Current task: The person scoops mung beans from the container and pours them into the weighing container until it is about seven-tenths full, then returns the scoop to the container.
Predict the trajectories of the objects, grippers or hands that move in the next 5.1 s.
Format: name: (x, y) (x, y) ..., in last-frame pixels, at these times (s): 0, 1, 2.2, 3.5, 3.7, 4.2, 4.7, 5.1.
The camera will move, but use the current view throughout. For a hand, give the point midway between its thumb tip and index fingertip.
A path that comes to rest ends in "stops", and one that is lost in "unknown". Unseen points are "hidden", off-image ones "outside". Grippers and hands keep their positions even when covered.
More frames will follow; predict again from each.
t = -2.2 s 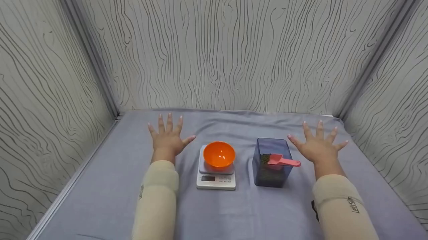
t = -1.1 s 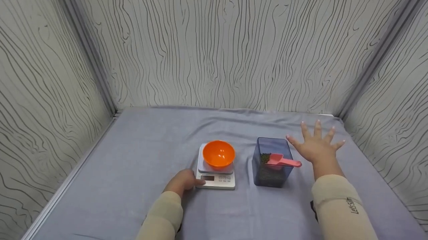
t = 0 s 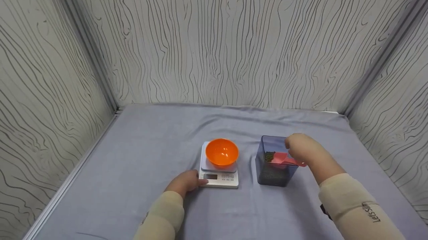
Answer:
pink plastic scoop: (284, 159) (280, 161) (275, 158) (288, 153) (290, 152) (289, 150) (284, 143) (261, 141)
right hand: (295, 156) (294, 158) (286, 163) (301, 160) (302, 160) (300, 159) (297, 153) (276, 149)

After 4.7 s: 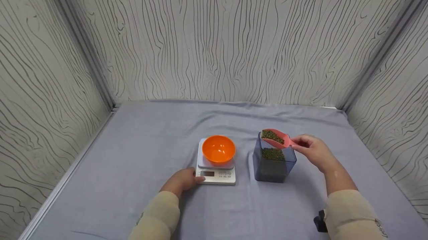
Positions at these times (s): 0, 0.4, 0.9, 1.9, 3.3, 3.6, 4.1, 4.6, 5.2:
pink plastic scoop: (282, 139) (258, 137) (243, 144) (233, 142) (261, 136) (278, 139) (281, 154) (278, 159) (273, 156)
right hand: (294, 149) (273, 146) (257, 151) (249, 146) (277, 144) (294, 145) (296, 153) (287, 160) (286, 158)

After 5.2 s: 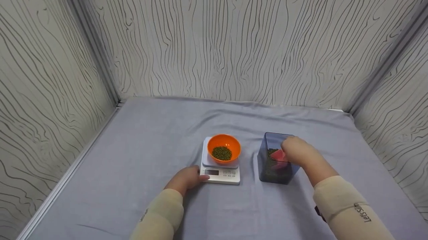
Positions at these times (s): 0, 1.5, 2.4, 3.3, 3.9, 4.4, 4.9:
pink plastic scoop: (280, 157) (284, 153) (292, 148) (293, 146) (282, 138) (256, 141) (248, 142)
right hand: (292, 159) (297, 158) (305, 158) (305, 157) (296, 149) (271, 148) (263, 148)

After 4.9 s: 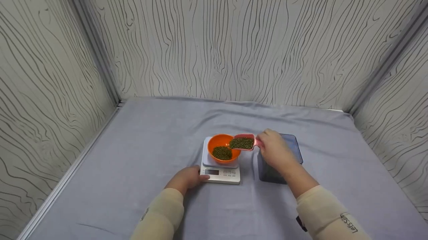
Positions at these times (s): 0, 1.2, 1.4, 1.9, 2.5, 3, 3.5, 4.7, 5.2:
pink plastic scoop: (248, 142) (246, 137) (255, 133) (286, 135) (287, 154) (287, 164) (285, 161) (276, 158) (279, 154)
right hand: (263, 148) (263, 143) (270, 138) (304, 141) (301, 153) (293, 159) (290, 165) (286, 162) (291, 158)

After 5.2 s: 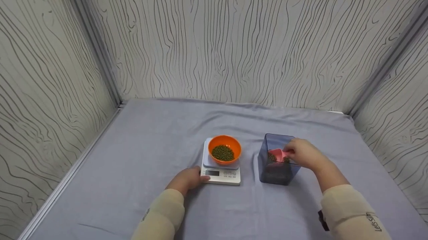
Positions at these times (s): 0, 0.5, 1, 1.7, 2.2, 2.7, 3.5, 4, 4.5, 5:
pink plastic scoop: (279, 155) (284, 153) (289, 153) (293, 152) (293, 150) (288, 142) (251, 143) (243, 144) (241, 144) (248, 142)
right hand: (291, 160) (297, 159) (303, 160) (306, 162) (307, 162) (301, 153) (265, 151) (259, 149) (259, 147) (264, 149)

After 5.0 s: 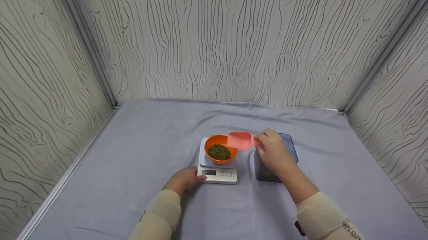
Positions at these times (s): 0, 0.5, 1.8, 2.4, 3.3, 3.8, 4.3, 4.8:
pink plastic scoop: (243, 141) (263, 136) hidden (277, 154) (273, 154) (273, 153) (279, 152) (281, 153)
right hand: (260, 147) (279, 145) (288, 154) (288, 155) (284, 159) (286, 157) (291, 158) (294, 159)

